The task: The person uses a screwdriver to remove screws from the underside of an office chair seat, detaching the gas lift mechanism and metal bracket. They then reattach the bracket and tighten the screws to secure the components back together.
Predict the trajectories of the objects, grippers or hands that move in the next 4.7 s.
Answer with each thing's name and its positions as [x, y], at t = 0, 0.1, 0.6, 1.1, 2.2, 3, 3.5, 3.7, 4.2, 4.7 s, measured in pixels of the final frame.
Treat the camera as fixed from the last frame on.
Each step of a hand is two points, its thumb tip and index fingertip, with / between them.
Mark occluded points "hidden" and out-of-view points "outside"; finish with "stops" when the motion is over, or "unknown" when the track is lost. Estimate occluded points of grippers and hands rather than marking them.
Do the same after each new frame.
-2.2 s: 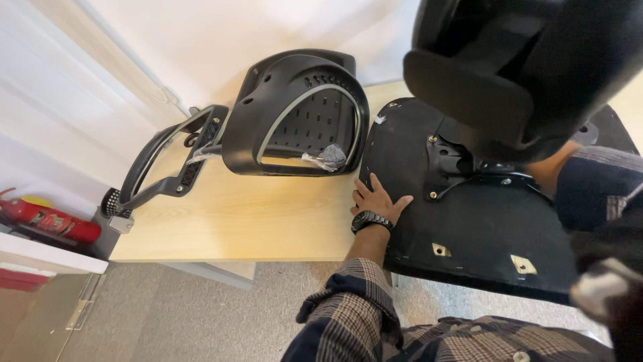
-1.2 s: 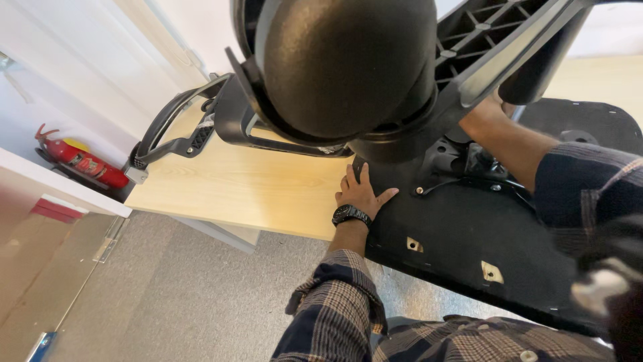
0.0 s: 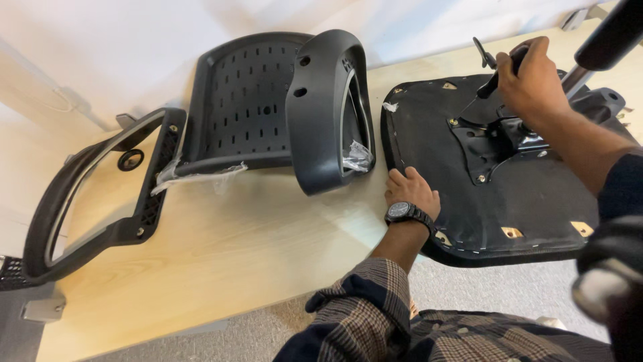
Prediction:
black-handled screwdriver: [489, 87] [489, 85] [498, 77] [499, 73] [486, 69] [486, 68] [481, 67] [478, 65] stops
left hand: [435, 193]/[408, 176] [435, 179]/[405, 161] [447, 149]/[432, 135] [454, 126]/[446, 116] [476, 93]/[478, 74] [483, 90]/[479, 78] [487, 92]/[474, 77] [479, 87]/[471, 79] [482, 91]/[470, 84] [484, 92]/[466, 80]
right hand: [500, 57]/[526, 52] [499, 56]/[526, 50] [513, 46]/[535, 42] [512, 44]/[536, 40] [491, 51]/[495, 45] [496, 50]/[506, 34] [486, 41]/[489, 38] [484, 45]/[486, 40] [476, 43]/[490, 35] [482, 37]/[509, 36]

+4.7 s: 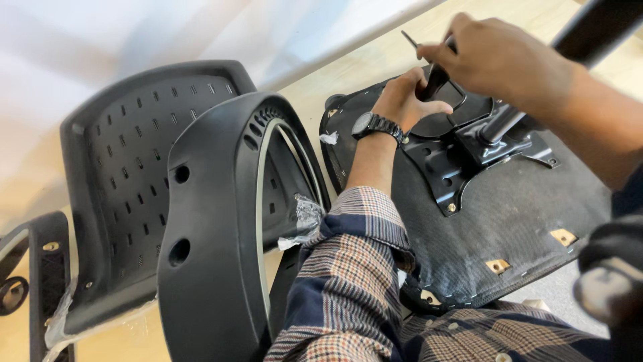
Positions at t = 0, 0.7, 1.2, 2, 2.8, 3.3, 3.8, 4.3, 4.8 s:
black-handled screwdriver: [433, 87] [442, 83] [441, 85] [452, 89] [444, 91] [452, 96] [448, 90] [456, 92] [457, 93]
brass screw with washer: [405, 140] [405, 140] [405, 140] [405, 140] [405, 140] [408, 139] [412, 138] [415, 137] [419, 138]
left hand: [447, 112]/[422, 95] [450, 106]/[431, 89] [452, 113]/[429, 95] [461, 106]/[458, 94] [445, 112]/[443, 94] [452, 121]/[439, 108] [441, 121]/[426, 112] [415, 142]/[411, 134] [423, 140]/[417, 136]
right hand: [438, 54]/[468, 45] [434, 57]/[455, 35] [443, 56]/[475, 47] [461, 79]/[462, 56] [447, 69]/[461, 31] [455, 73]/[475, 34] [458, 73]/[476, 39] [467, 68]/[478, 31] [462, 65]/[472, 39]

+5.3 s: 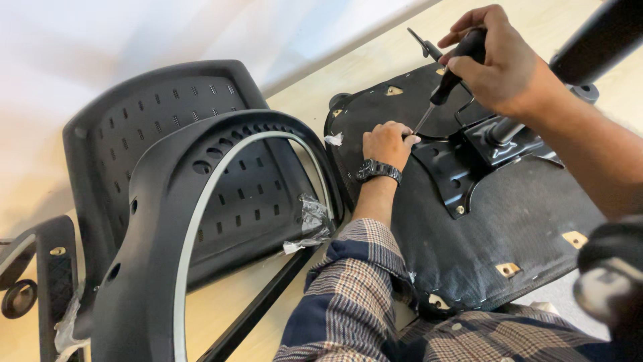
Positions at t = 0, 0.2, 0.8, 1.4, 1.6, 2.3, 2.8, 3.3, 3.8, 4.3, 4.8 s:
right hand: [447, 51]/[456, 24] [442, 68]/[470, 37] [448, 70]/[468, 36] [455, 65]/[473, 24] [457, 66]/[478, 34] [456, 70]/[484, 42] [469, 64]/[469, 36] [445, 69]/[452, 27] [448, 68]/[461, 34] [448, 63]/[460, 43] [441, 70]/[454, 45]

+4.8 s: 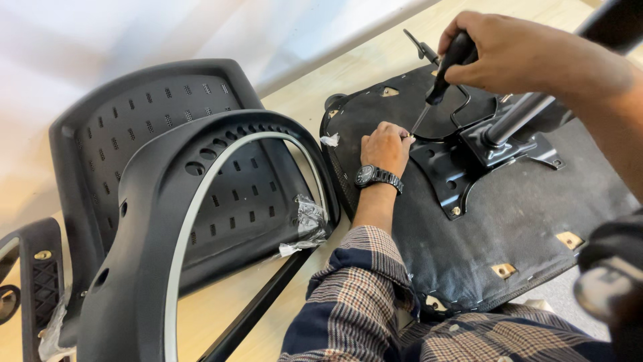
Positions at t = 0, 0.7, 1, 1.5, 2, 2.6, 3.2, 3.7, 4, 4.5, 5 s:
black-handled screwdriver: [438, 89] [439, 91] [443, 92] [451, 88] [452, 90] [455, 90] [458, 94] [453, 94] [448, 91] [443, 88] [443, 92]
right hand: [441, 72]/[452, 47] [452, 70]/[460, 48] [445, 66]/[476, 44] [459, 58]/[472, 47] [464, 72]/[468, 49] [466, 64]/[492, 44] [469, 70]/[477, 57] [455, 71]/[481, 55] [456, 73]/[474, 35] [455, 73]/[469, 41] [452, 65]/[470, 47]

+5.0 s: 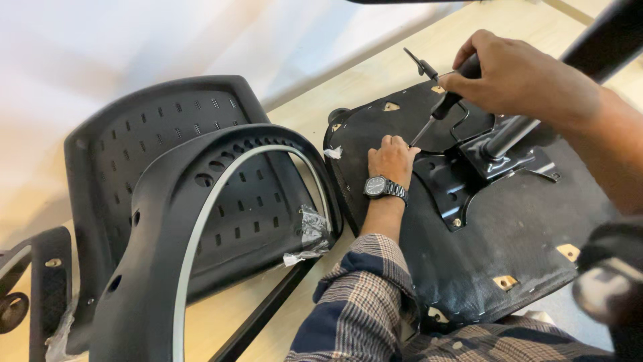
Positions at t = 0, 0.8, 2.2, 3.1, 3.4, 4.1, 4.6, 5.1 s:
left hand: [419, 148]/[401, 149] [426, 148]/[411, 147] [417, 145]/[403, 146] [422, 143]/[408, 148] stops
right hand: [452, 81]/[469, 64] [455, 84]/[483, 52] [441, 73]/[469, 59] [456, 99]/[458, 73] [452, 85]/[476, 61] [444, 89]/[455, 62] [457, 77]/[462, 42] [444, 79]/[454, 40]

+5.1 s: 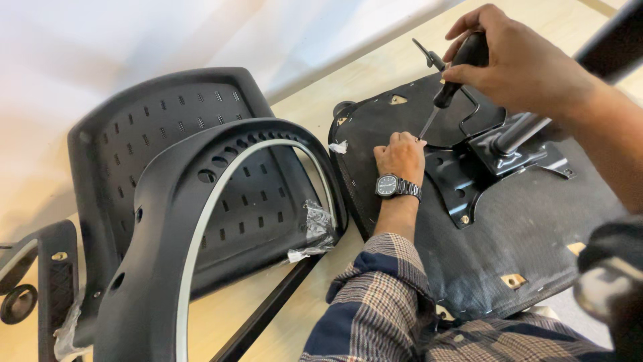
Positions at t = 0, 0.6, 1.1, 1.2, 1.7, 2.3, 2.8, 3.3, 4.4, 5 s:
black-handled screwdriver: [446, 94] [451, 98] [446, 92] [442, 92] [439, 87] [438, 88] [431, 129] [522, 164] [437, 217] [495, 306]
brass screw with washer: [419, 141] [421, 143] [417, 141] [415, 141] [416, 141] [408, 141] [391, 166] [399, 162] hidden hidden
left hand: [426, 139]/[414, 143] [424, 148]/[418, 143] [423, 139]/[409, 143] [423, 141]/[407, 145] [420, 141]/[409, 142] [414, 138]/[405, 139] [388, 162]/[381, 164] [396, 159]/[390, 159] [382, 158]/[376, 151] [420, 233]/[414, 234]
right hand: [449, 73]/[460, 34] [455, 67]/[475, 44] [444, 61]/[466, 35] [447, 64]/[461, 33] [443, 55]/[445, 24] [452, 54]/[454, 27] [458, 109]/[462, 76] [594, 125]/[618, 106] [436, 171]/[437, 179] [440, 252]/[436, 258]

